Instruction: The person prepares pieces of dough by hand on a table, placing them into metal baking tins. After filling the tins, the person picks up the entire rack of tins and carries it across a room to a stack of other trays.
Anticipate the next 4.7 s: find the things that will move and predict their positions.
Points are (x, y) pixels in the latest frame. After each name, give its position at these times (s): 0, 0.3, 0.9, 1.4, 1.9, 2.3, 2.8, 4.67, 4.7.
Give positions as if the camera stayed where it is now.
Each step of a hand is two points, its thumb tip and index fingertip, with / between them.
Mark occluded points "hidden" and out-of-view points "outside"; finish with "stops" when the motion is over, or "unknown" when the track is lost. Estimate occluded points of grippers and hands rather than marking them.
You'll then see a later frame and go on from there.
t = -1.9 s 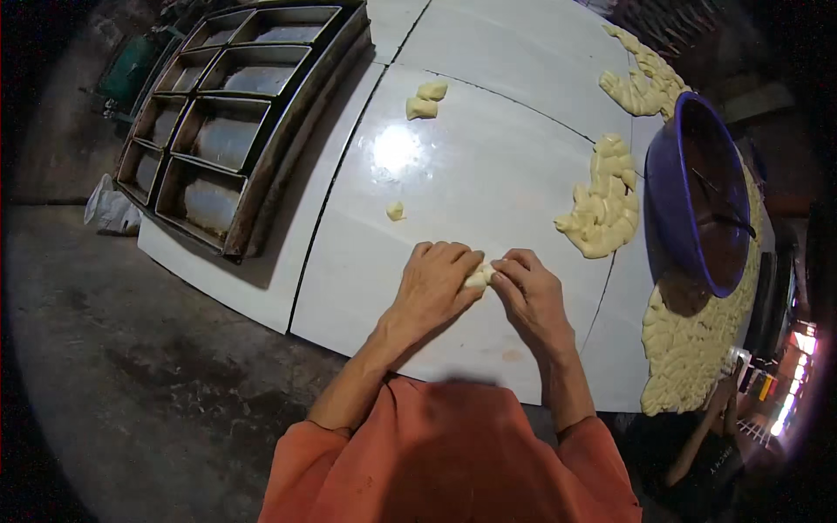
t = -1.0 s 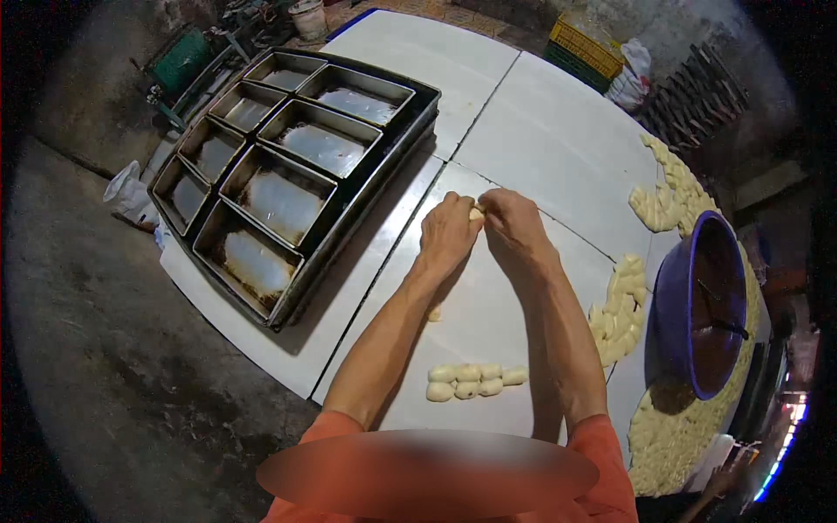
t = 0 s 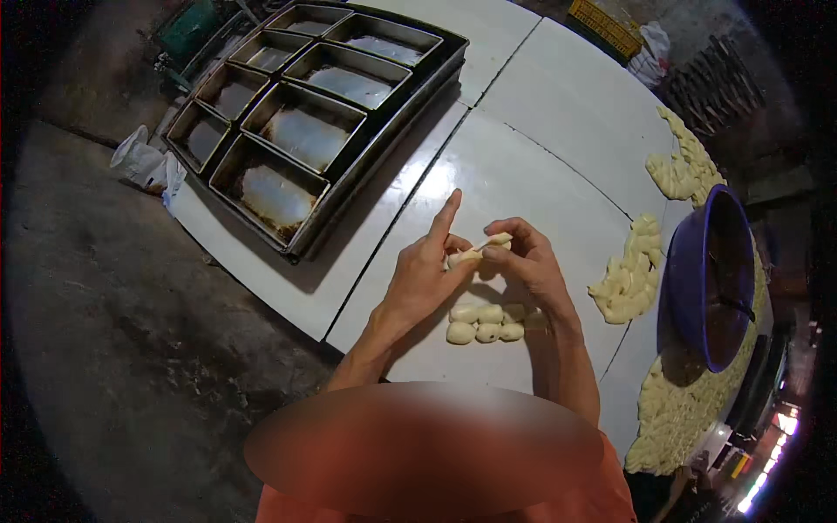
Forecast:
small dough piece: (498, 243) (521, 253) (518, 257) (553, 280) (670, 288) (680, 291) (692, 296) (550, 297) (552, 302)
left hand: (473, 265)/(452, 193) (457, 259)/(461, 239) (502, 255)/(504, 252) (554, 272)/(545, 218) (569, 343)/(578, 295) (549, 323)/(552, 300) (607, 318)/(605, 309) (545, 305)/(536, 283) (544, 313)/(532, 279)
right hand: (489, 249)/(487, 240) (511, 247)/(515, 239) (524, 254)/(524, 229) (546, 278)/(555, 264) (692, 285)/(687, 276) (687, 290)/(686, 290) (711, 280)/(706, 272) (550, 313)/(558, 293) (553, 315)/(558, 295)

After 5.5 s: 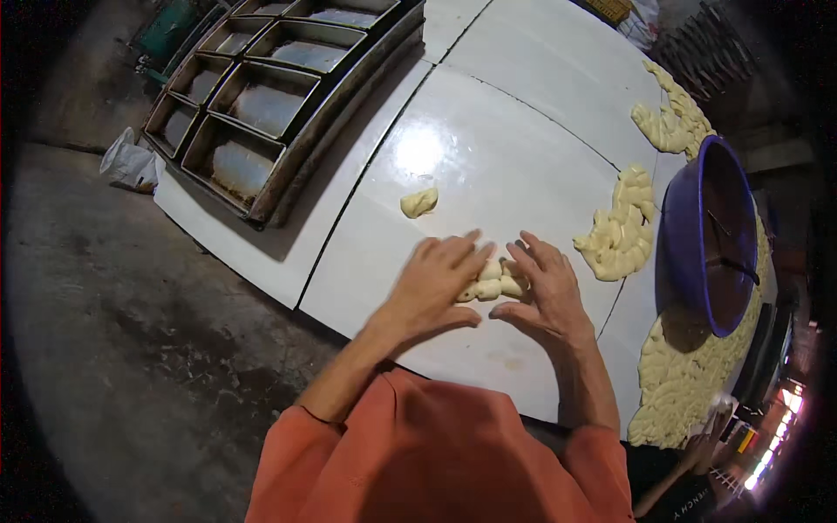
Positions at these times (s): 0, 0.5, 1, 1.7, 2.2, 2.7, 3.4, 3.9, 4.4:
cluster of dough balls: (489, 281) (461, 281) (380, 281) (233, 172) (244, 175) (227, 165) (227, 165) (227, 165) (268, 183)
rack of eight metal baking tins: (259, 75) (259, 75) (259, 75) (259, 75) (259, 75) (259, 75) (250, 67) (237, 65) (237, 65)
left hand: (480, 320)/(488, 246) (459, 305)/(463, 255) (386, 293)/(391, 260) (236, 177)/(248, 148) (236, 184)/(253, 147) (158, 140)/(159, 121) (159, 137)/(168, 119) (158, 141)/(161, 118) (244, 189)/(251, 170)
right hand: (494, 316)/(513, 248) (471, 301)/(477, 259) (412, 294)/(421, 265) (259, 195)/(259, 145) (250, 193)/(260, 160) (264, 180)/(270, 162) (292, 169)/(304, 161) (282, 182)/(296, 183) (266, 203)/(279, 198)

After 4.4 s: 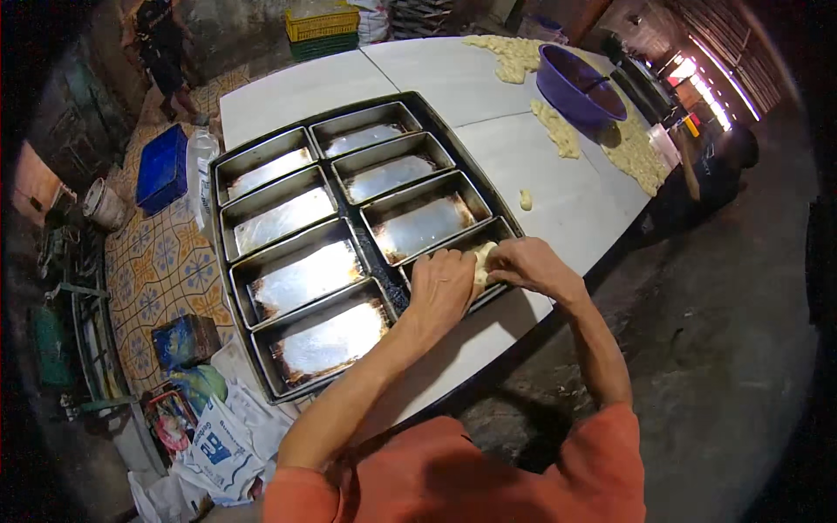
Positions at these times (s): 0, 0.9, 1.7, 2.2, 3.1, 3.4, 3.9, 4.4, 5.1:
cluster of dough balls: (481, 265) (464, 273) (482, 271) stops
rack of eight metal baking tins: (353, 220) (353, 220) (363, 222) (428, 211) (383, 222) (379, 226) (366, 202) (269, 114) (290, 126)
left hand: (478, 285)/(465, 271) (461, 296)/(449, 273) (262, 334)/(287, 328) (258, 380)/(259, 361) (228, 203)/(227, 184) (250, 188)/(247, 181) (226, 158)/(216, 130) (191, 102)/(182, 87) (222, 108)/(215, 96)
right hand: (493, 276)/(495, 265) (484, 263)/(482, 254) (526, 223)/(509, 226) (535, 263)/(564, 258) (505, 305)/(534, 310) (511, 321)/(526, 331) (516, 335)/(535, 341) (340, 136)/(353, 151) (302, 160)/(314, 163)

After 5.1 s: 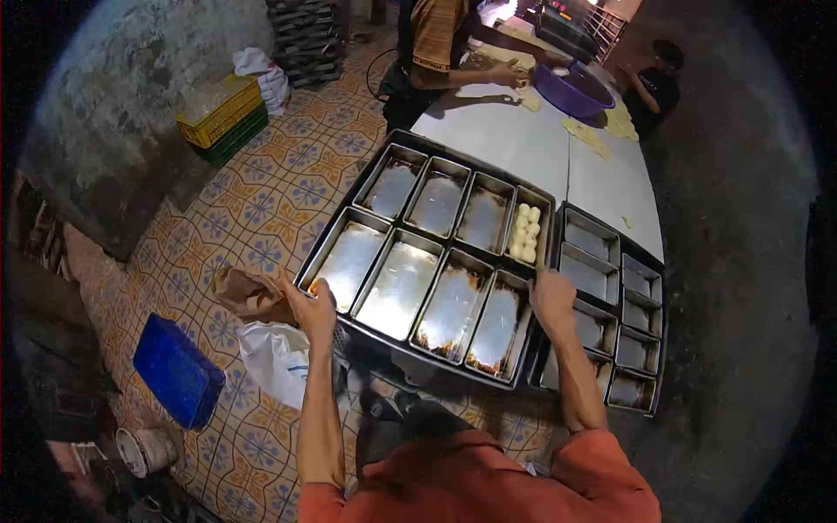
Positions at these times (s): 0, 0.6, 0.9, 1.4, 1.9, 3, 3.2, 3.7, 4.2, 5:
left hand: (318, 280)/(276, 268) (315, 339)/(286, 315) (237, 442)/(237, 441) (177, 419)/(178, 419) (159, 290)/(160, 298) (274, 82)/(274, 89) (288, 81)/(284, 87) (358, 33)/(357, 36) (342, 49)/(343, 51) (385, 17)/(384, 19)
right hand: (535, 281)/(541, 275) (395, 364)/(397, 359) (278, 387)/(288, 385) (311, 394)/(324, 394) (233, 241)/(244, 247) (330, 121)/(334, 126) (358, 80)/(360, 87) (379, 84)/(379, 92) (422, 44)/(423, 48) (425, 31)/(426, 35)

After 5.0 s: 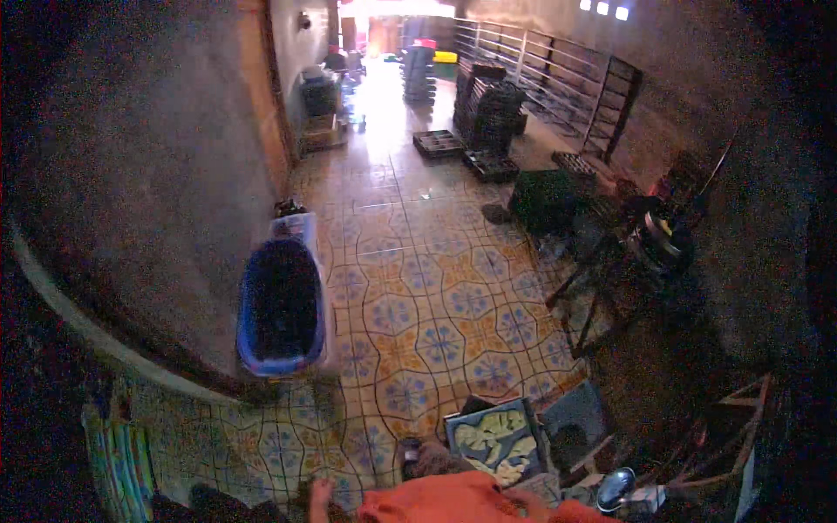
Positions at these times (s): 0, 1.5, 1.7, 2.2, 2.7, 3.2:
left hand: (331, 478)/(330, 479) (372, 178)/(369, 182) (381, 151)/(378, 154) (394, 119)/(392, 122) (381, 120)/(379, 122) (409, 110)/(408, 113)
right hand: (496, 480)/(501, 481) (443, 166)/(446, 171) (440, 174)/(443, 181) (438, 146)/(441, 152) (435, 128)/(436, 130) (422, 133)/(420, 134)

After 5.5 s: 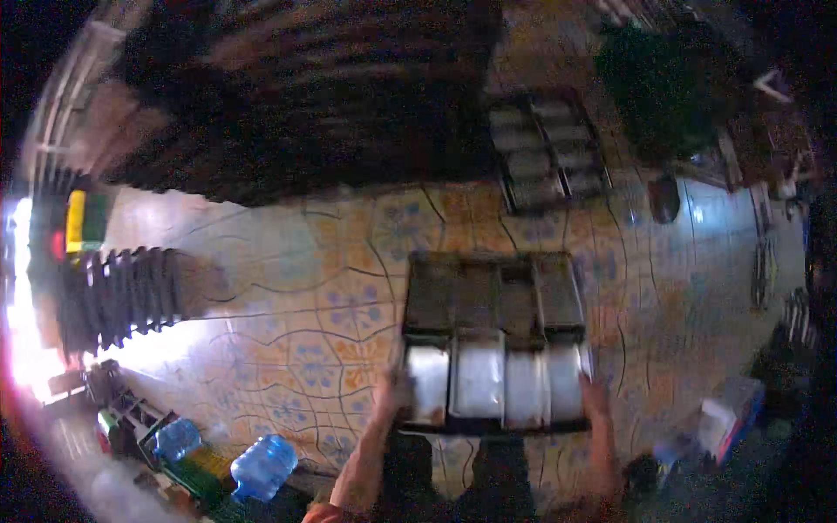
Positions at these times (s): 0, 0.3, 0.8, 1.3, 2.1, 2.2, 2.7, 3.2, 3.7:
rack of eight empty metal baking tins: (496, 340) (573, 415) (697, 419) (752, 398) (788, 361) (790, 351) (788, 291) (755, 189) (647, 122)
left hand: (392, 371)/(396, 370) (476, 397)/(469, 377) (639, 383)/(634, 358) (726, 355)/(722, 338) (766, 335)/(762, 327) (768, 329)/(764, 319) (760, 283)/(753, 272) (730, 239)/(717, 232) (653, 228)/(646, 233)
right hand: (573, 368)/(577, 368) (599, 396)/(602, 389) (652, 447)/(650, 440) (715, 440)/(712, 438) (792, 366)/(790, 365) (789, 369)/(788, 368) (783, 338)/(782, 335) (771, 218)/(767, 211) (653, 96)/(647, 92)

